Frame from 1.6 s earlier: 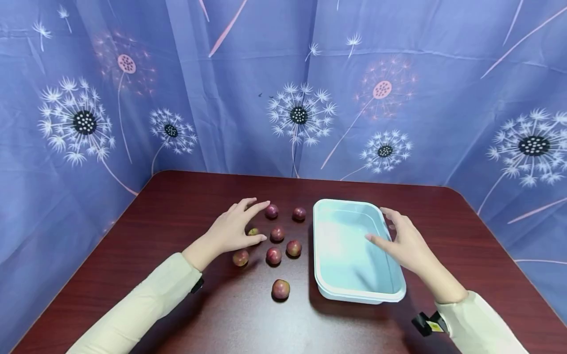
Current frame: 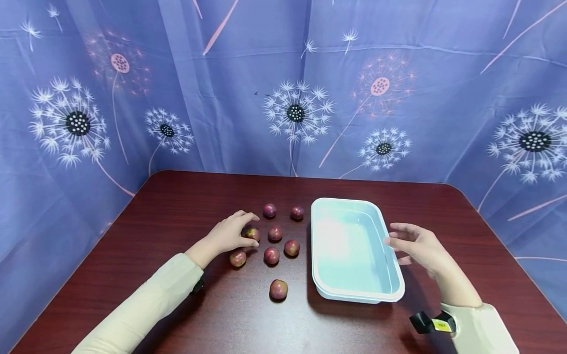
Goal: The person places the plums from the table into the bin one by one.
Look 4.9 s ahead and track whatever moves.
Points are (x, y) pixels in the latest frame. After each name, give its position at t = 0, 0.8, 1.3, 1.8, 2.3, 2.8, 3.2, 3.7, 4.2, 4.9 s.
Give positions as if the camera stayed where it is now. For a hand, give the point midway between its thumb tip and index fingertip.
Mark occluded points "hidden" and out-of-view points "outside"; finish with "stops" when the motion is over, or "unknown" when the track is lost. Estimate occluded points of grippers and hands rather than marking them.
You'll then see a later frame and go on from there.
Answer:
red-yellow plum: (252, 235) (252, 235) (253, 233) (254, 226) (256, 223) (261, 219) (268, 218) (283, 218) (291, 220) (315, 221)
left hand: (262, 232) (259, 238) (260, 234) (260, 228) (262, 225) (267, 222) (273, 220) (287, 220) (295, 221) (318, 222)

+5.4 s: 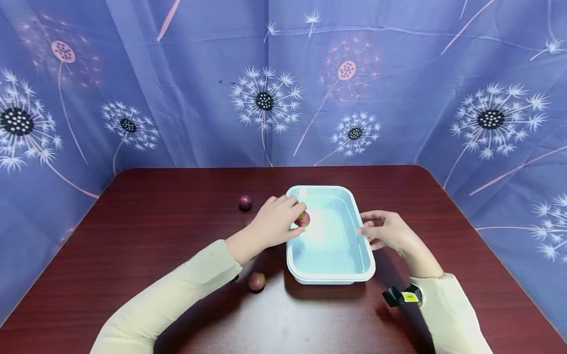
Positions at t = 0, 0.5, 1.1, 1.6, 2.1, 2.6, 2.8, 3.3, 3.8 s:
red-yellow plum: (302, 219) (313, 230) (325, 239) (326, 249) (327, 253) (327, 260) stops
left hand: (306, 222) (316, 232) (329, 242) (330, 253) (331, 258) (331, 257) (332, 256) (334, 249) (329, 243)

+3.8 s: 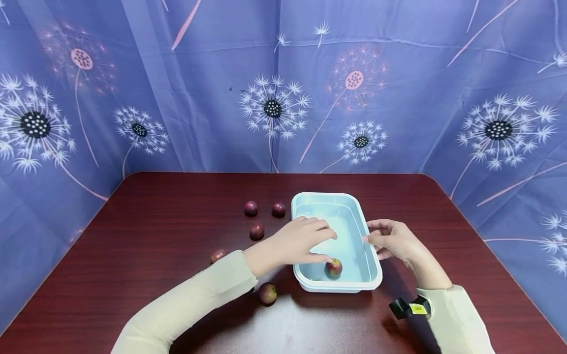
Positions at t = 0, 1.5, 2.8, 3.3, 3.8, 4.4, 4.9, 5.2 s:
red-yellow plum: (268, 293) (268, 293) (269, 290) (269, 291) (267, 282) (268, 253) (271, 233) (279, 228)
left hand: (335, 250) (287, 273) (274, 297) (272, 296) (271, 288) (273, 258) (277, 236) (284, 230)

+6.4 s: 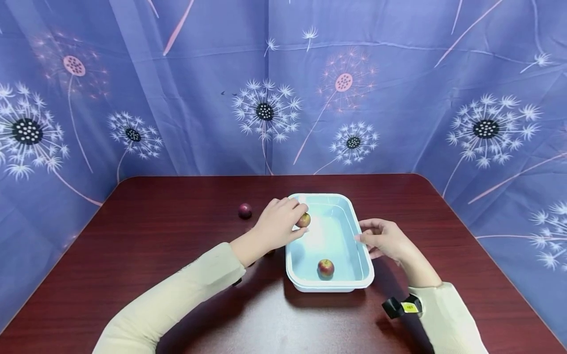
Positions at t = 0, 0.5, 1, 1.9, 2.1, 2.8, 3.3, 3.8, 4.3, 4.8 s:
red-yellow plum: (303, 219) (312, 226) (320, 234) (321, 241) (320, 250) stops
left hand: (308, 222) (318, 229) (322, 238) (324, 242) (325, 240) (324, 229) (309, 200) (293, 187) (282, 190) (280, 201)

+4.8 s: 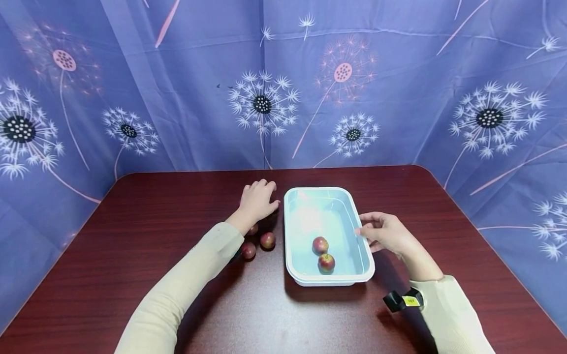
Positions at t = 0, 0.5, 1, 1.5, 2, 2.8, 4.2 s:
dark red plum: (272, 206) (272, 206) (272, 205) (272, 202) (268, 196) (274, 187) (309, 206)
left hand: (280, 196) (282, 206) (278, 207) (278, 205) (274, 197) (281, 186) (316, 207)

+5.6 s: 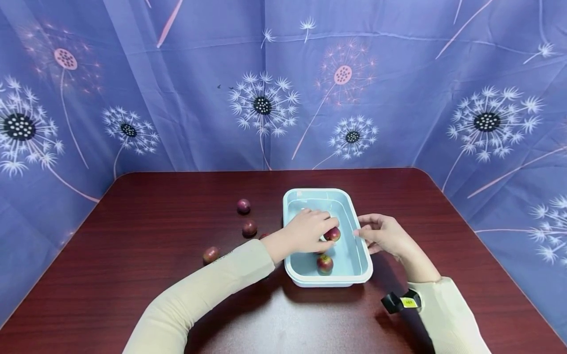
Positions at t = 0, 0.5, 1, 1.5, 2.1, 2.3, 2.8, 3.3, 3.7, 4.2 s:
dark red plum: (332, 233) (339, 262) stops
left hand: (337, 237) (339, 238) (339, 236) (332, 224) (309, 222) (301, 223) (278, 227) (259, 238) (241, 242) (235, 248)

